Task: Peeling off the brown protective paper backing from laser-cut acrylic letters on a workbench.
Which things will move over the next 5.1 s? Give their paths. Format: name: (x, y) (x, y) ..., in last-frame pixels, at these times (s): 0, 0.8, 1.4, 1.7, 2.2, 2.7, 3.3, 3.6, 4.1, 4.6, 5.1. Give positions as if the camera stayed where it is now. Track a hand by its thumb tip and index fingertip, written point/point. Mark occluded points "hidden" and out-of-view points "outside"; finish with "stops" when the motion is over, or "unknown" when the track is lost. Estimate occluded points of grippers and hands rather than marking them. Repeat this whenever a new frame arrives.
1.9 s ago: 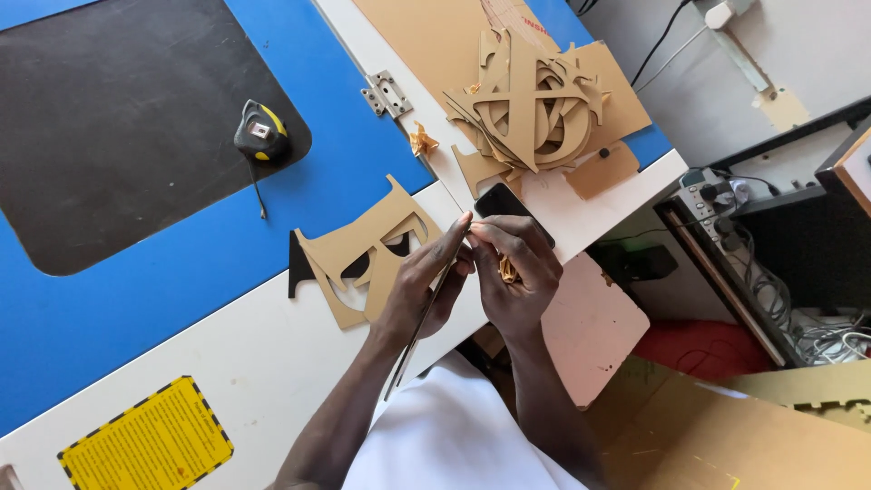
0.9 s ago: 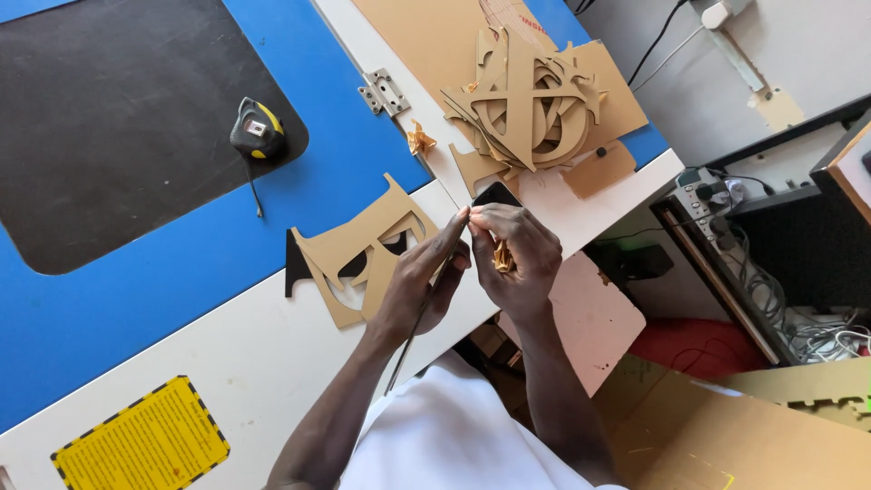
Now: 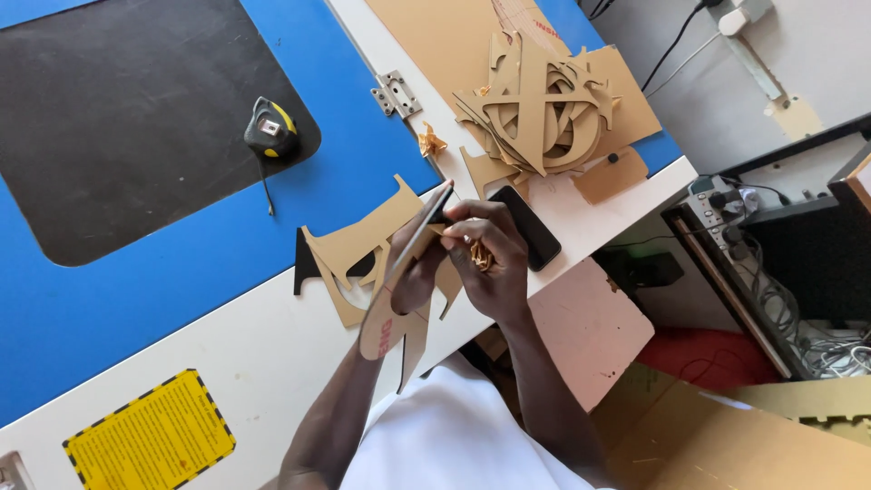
black acrylic letter R: (412, 279) (376, 274) (333, 263) (308, 269) (399, 272) (409, 272) (384, 273) (373, 269) (391, 260) stops
crumpled wad of brown backing paper: (480, 255) (468, 257) (514, 264) (629, 267) (451, 244) (454, 248) (437, 266) (436, 274) (420, 274) (421, 283) (413, 290)
left hand: (446, 236)/(447, 184) (342, 221)/(370, 159) (277, 196)/(303, 154) (247, 203)/(270, 160) (395, 272)/(411, 175) (419, 282)/(430, 172) (376, 241)/(405, 160) (385, 218)/(384, 160) (413, 204)/(408, 158) (404, 206)/(409, 163) (390, 192)/(393, 156)
right hand: (446, 235)/(445, 232) (443, 248)/(447, 249) (534, 236)/(534, 235) (670, 239)/(662, 224) (404, 237)/(410, 219) (419, 233)/(425, 230) (410, 261)/(408, 264) (444, 240)/(443, 236) (388, 260)/(384, 259) (400, 280)/(400, 280) (402, 284)/(397, 280)

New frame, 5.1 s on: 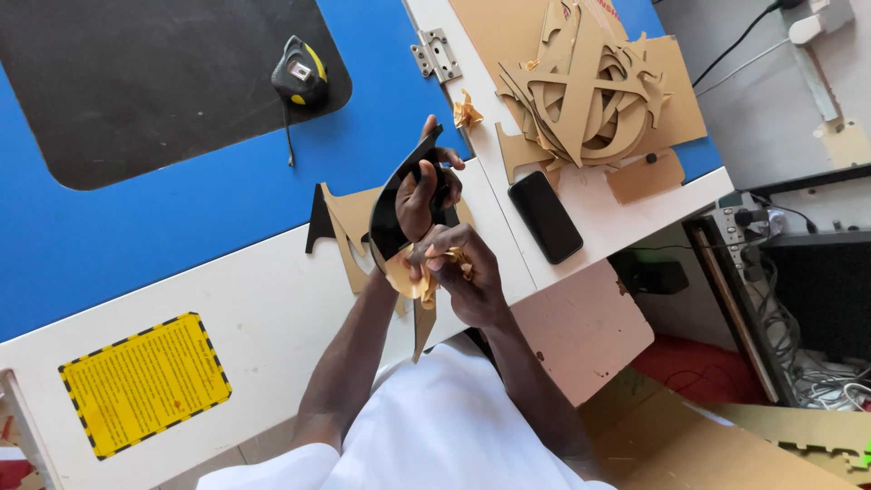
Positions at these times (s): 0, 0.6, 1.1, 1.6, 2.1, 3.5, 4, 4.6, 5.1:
black acrylic letter R: (415, 229) (406, 227) (369, 219) (416, 220) (409, 221) (403, 227) (401, 231) stops
crumpled wad of brown backing paper: (442, 268) (481, 260) (576, 241) (425, 272) (439, 274) (433, 279) (434, 282) (428, 287) (470, 278)
left hand: (424, 159)/(432, 121) (416, 147)/(433, 115) (360, 133)/(384, 102) (428, 158)/(415, 121) (420, 159)/(397, 124) (409, 159)/(387, 124) (407, 163)/(383, 127) (402, 165)/(383, 126) (383, 155)/(379, 121)
right hand: (432, 259)/(427, 254) (474, 236)/(477, 235) (562, 215)/(562, 211) (383, 289)/(389, 249) (404, 261)/(410, 255) (395, 265)/(399, 257) (395, 272)/(408, 268) (400, 275)/(405, 276) (463, 262)/(465, 256)

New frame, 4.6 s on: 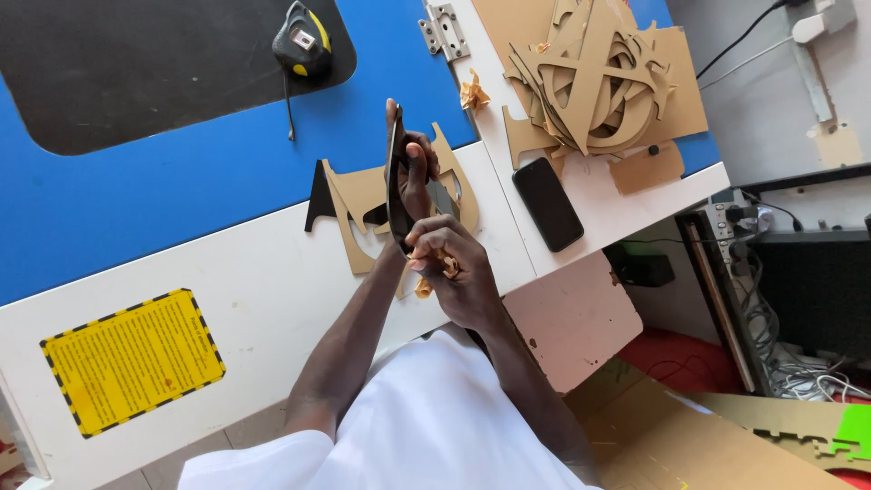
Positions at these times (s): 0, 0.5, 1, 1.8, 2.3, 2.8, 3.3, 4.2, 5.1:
black acrylic letter R: (406, 211) (402, 216) (402, 226) (418, 240) (418, 244) (410, 236) (407, 228) (412, 228) (420, 233)
crumpled wad of brown backing paper: (438, 269) (481, 262) (468, 243) (480, 250) (473, 249) (470, 266) (482, 275) (486, 252) (467, 262)
left hand: (412, 143)/(392, 102) (390, 132)/(386, 97) (399, 138)/(427, 89) (428, 163)/(447, 91) (424, 166)/(443, 101) (411, 161)/(424, 90) (406, 156)/(416, 85) (419, 132)/(433, 96) (439, 143)/(456, 115)
right hand: (410, 256)/(415, 258) (474, 245)/(476, 239) (438, 219)/(438, 214) (455, 230)/(455, 225) (454, 231)/(455, 232) (458, 250)/(456, 252) (473, 248)/(468, 251) (449, 235)/(438, 235) (458, 226)/(454, 228)

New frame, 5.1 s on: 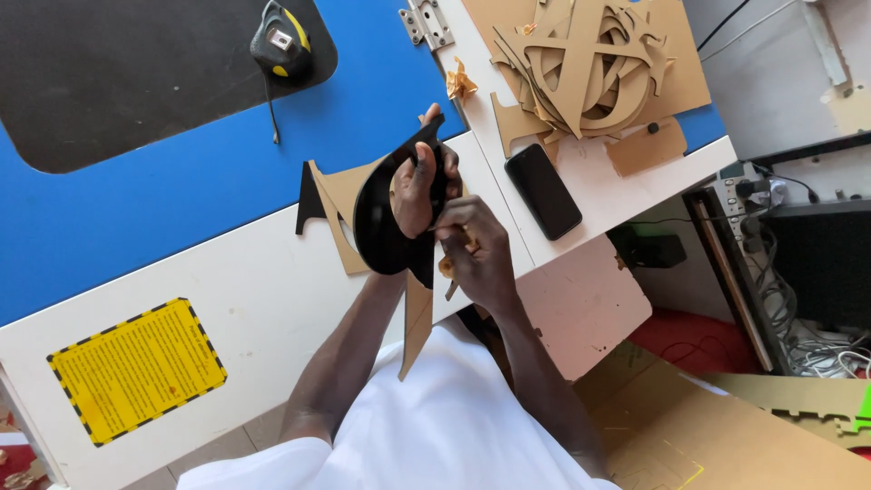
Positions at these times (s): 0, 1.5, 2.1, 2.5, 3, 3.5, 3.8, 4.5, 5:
black acrylic letter R: (406, 234) (330, 201) (350, 200) (364, 195) (375, 208) (385, 216) (383, 197) (382, 187) (359, 178)
crumpled wad of brown backing paper: (453, 261) (496, 246) (460, 253) (468, 252) (469, 269) (470, 275) (481, 266) (472, 263) (495, 265)
left hand: (419, 141)/(437, 110) (305, 107)/(356, 88) (293, 131)/(355, 96) (367, 163)/(424, 114) (402, 152)/(439, 112) (422, 163)/(455, 122) (432, 150)/(463, 117) (440, 154)/(472, 133) (407, 158)/(448, 119)
right hand: (442, 226)/(438, 227) (471, 243)/(482, 243) (428, 255)/(429, 236) (441, 249)/(444, 230) (445, 246)/(441, 232) (447, 254)/(442, 256) (460, 247)/(452, 241) (456, 256)/(455, 259) (485, 249)/(489, 252)

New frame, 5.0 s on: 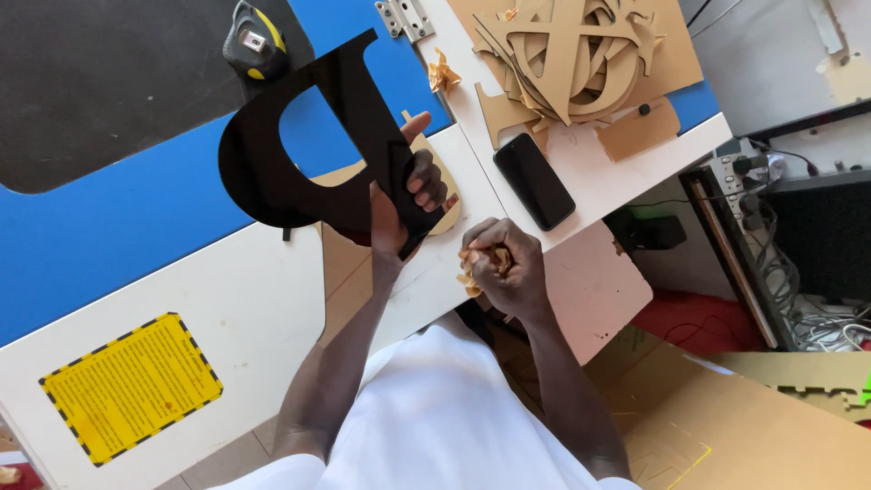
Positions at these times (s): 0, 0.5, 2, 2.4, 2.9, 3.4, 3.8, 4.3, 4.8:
black acrylic letter R: (340, 184) (334, 200) (346, 218) (362, 243) (357, 241) (408, 294) (371, 269) (332, 217) (379, 204)
crumpled wad of brown backing paper: (485, 265) (441, 282) (477, 231) (477, 238) (481, 236) (483, 238) (478, 237) (496, 245) (433, 276)
left hand: (388, 161)/(428, 117) (371, 178)/(396, 108) (378, 187)/(426, 147) (420, 262)/(463, 192) (414, 236)/(458, 188) (452, 265)/(490, 220) (450, 266)/(473, 205) (359, 210)/(390, 142) (384, 148)/(415, 124)
right hand: (474, 249)/(478, 252) (441, 268)/(419, 252) (459, 199)/(456, 185) (452, 209)/(462, 222) (476, 212)/(473, 201) (470, 219)/(472, 229) (460, 221)/(468, 225) (503, 210)/(506, 208) (406, 268)/(403, 256)

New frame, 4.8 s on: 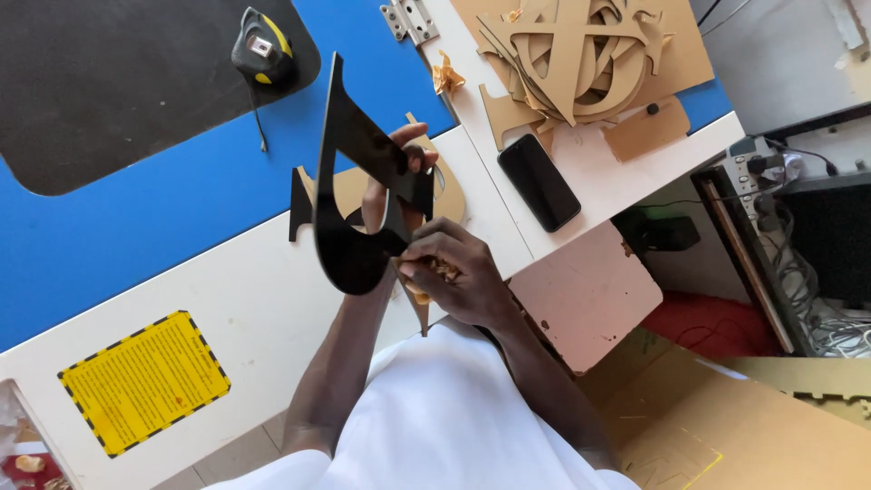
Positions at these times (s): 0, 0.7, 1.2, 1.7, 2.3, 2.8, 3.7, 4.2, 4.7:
black acrylic letter R: (378, 204) (380, 213) (394, 207) (408, 214) (397, 215) (446, 206) (440, 204) (412, 172) (315, 126)
crumpled wad of brown backing paper: (430, 276) (420, 288) (433, 284) (456, 259) (437, 270) (443, 266) (450, 267) (457, 277) (479, 269)
left hand: (385, 149)/(416, 125) (386, 161)/(417, 158) (407, 162)/(439, 160) (417, 171)/(443, 175) (431, 176)/(460, 179) (387, 191)/(463, 188) (418, 198)/(433, 171) (398, 176)/(398, 140) (317, 152)/(299, 106)
right hand: (404, 268)/(401, 256) (400, 262)/(390, 259) (410, 260)/(398, 252) (412, 257)/(407, 255) (412, 259)/(402, 249) (433, 244)/(432, 242) (448, 249)/(440, 253) (457, 253)/(448, 255) (448, 264)/(456, 263)

